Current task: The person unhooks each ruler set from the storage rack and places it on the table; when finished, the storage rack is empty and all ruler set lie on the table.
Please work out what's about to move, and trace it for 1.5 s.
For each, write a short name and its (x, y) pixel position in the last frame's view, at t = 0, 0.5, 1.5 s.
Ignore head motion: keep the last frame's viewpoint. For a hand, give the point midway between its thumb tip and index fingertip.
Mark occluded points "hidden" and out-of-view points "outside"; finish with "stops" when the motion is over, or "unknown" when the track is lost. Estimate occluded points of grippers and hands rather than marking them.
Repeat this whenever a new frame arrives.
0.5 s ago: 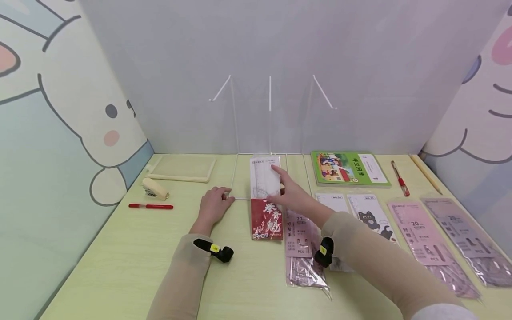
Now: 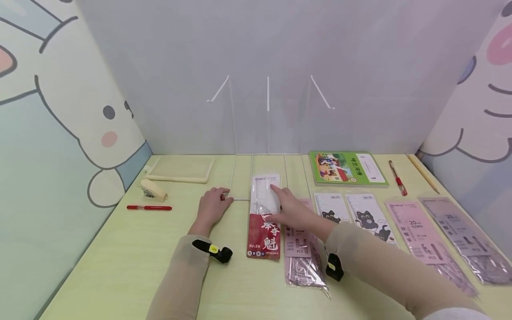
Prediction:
red and white ruler set pack: (265, 216) (261, 236) (261, 243)
right hand: (268, 202) (262, 223) (263, 232)

